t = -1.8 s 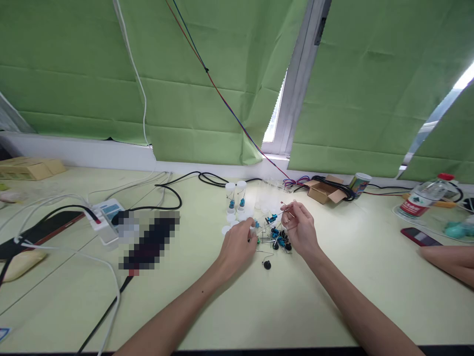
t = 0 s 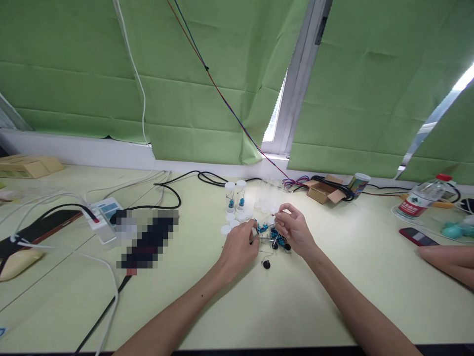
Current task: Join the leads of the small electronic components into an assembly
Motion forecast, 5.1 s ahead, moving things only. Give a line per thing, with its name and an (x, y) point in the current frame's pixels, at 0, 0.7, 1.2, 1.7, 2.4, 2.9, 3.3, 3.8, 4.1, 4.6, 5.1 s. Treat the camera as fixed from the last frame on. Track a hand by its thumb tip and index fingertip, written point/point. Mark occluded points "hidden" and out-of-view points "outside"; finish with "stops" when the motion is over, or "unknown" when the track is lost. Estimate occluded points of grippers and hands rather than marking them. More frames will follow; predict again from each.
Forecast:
left hand: (253, 237)/(258, 235) (254, 238)/(259, 235) (255, 237)/(259, 236) (255, 237)/(259, 235) (254, 235)/(256, 236) (253, 234)/(254, 235) (254, 236)/(255, 236) (254, 234)/(255, 235) (259, 230)/(256, 234) stops
right hand: (275, 214)/(283, 212) (275, 214)/(283, 212) (274, 214)/(281, 213) (275, 213)/(280, 211) (275, 211)/(278, 217) (277, 210)/(280, 219) (276, 211)/(280, 219) (278, 209)/(280, 217) (281, 205)/(281, 219) (279, 206)/(270, 212) (275, 210)/(259, 215)

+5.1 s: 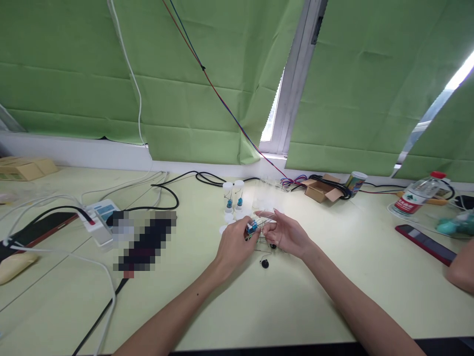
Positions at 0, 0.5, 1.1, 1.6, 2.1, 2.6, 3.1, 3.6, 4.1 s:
clear plastic vial: (253, 227) (253, 228) (255, 228) (256, 228) (256, 229) (257, 230) (249, 228) (235, 218) (231, 215)
blue component with metal leads: (253, 227) (253, 228) hidden hidden hidden hidden (246, 232) (234, 227) hidden
left hand: (256, 230)/(253, 235) (254, 231)/(255, 231) (252, 238)/(259, 230) (253, 239)/(258, 234) (251, 238)/(255, 237) (252, 237)/(256, 238) (259, 224)/(253, 213) (247, 211)/(243, 210) (242, 208)/(238, 208)
right hand: (273, 210)/(257, 214) (273, 212)/(257, 216) (268, 221)/(255, 222) (265, 223)/(256, 223) (263, 226)/(256, 225) (262, 230)/(258, 227) (265, 218)/(261, 225) (262, 222)/(262, 231) (264, 225)/(262, 226)

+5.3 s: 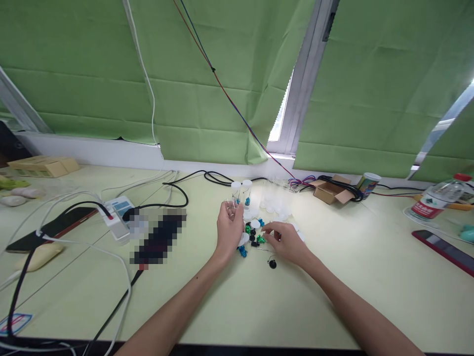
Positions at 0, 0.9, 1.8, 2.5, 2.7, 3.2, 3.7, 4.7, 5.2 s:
clear plastic vial: (232, 212) (233, 212) (234, 212) (230, 212) (228, 211) (227, 211) (228, 212) (258, 227) (260, 229)
left hand: (243, 204)/(239, 210) (244, 205)/(240, 212) (246, 205)/(241, 214) (243, 203)/(238, 211) (239, 201)/(236, 209) (238, 201)/(235, 209) (239, 202)/(235, 208) (262, 228)/(263, 222) (264, 230)/(265, 223)
right hand: (267, 234)/(261, 235) (270, 238)/(261, 233) (268, 238)/(261, 237) (268, 238)/(266, 245) (268, 238)/(268, 246) (268, 224)/(271, 230) (267, 225)/(268, 220) (277, 219)/(278, 221) (276, 217)/(276, 218)

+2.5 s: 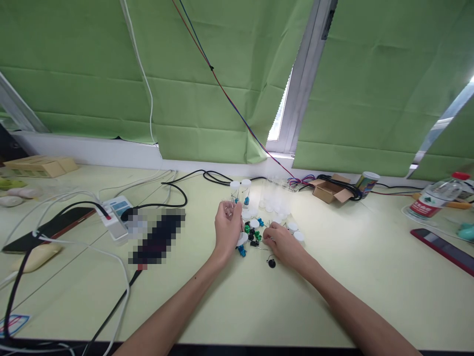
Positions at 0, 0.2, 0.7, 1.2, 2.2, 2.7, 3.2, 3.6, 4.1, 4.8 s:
clear plastic vial: (229, 212) (227, 211) (226, 211) (227, 211) (258, 227) (259, 228) stops
left hand: (242, 202)/(237, 210) (238, 201)/(235, 208) (237, 201)/(234, 208) (238, 201)/(234, 207) (261, 227)/(263, 221) (263, 230)/(264, 222) (263, 230)/(265, 226) (264, 232)/(265, 230) (265, 233)/(266, 232) (270, 231)/(265, 233)
right hand: (267, 237)/(265, 244) (268, 238)/(267, 245) (267, 223)/(270, 229) (266, 225)/(268, 219) (276, 218)/(278, 220) (275, 217)/(275, 217) stops

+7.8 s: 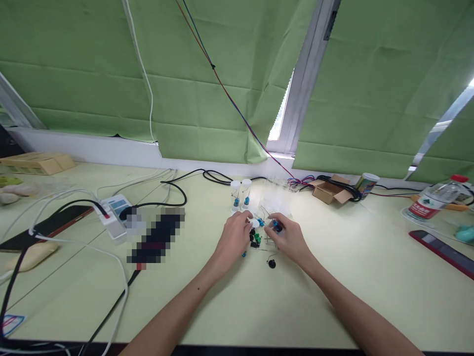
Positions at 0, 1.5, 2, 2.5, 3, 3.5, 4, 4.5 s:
white round vial cap: (253, 222) (252, 210) stops
left hand: (250, 222)/(255, 221) (260, 215)/(257, 204) (260, 214)/(258, 202) (259, 214)/(257, 203) (257, 213)/(257, 204) (258, 213)/(256, 205) (258, 213)/(257, 204) (264, 218)/(257, 201)

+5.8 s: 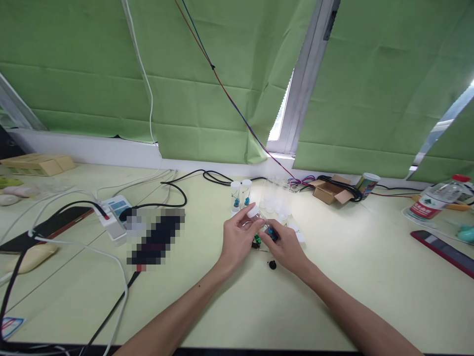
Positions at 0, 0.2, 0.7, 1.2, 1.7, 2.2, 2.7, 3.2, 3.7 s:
clear plastic vial: (269, 230) (269, 230) (270, 230) (274, 227) (277, 215) (283, 209) (280, 212) (266, 200) (260, 196)
white round vial cap: (253, 212) (253, 211) (254, 211) (261, 206) (277, 197) (285, 194) (282, 201) (266, 192) (260, 188)
left hand: (264, 219)/(256, 204) (264, 220)/(257, 204) (264, 218)/(256, 203) (269, 221)/(257, 200) (280, 241)/(267, 265) (287, 263)/(271, 282) (288, 268)/(274, 287) stops
right hand: (261, 232)/(259, 227) (261, 232)/(259, 226) (262, 232)/(260, 227) (268, 226)/(267, 222) (273, 215)/(274, 224) (275, 212)/(276, 212) (269, 210)/(274, 208) (258, 199)/(263, 193) (255, 198)/(259, 188)

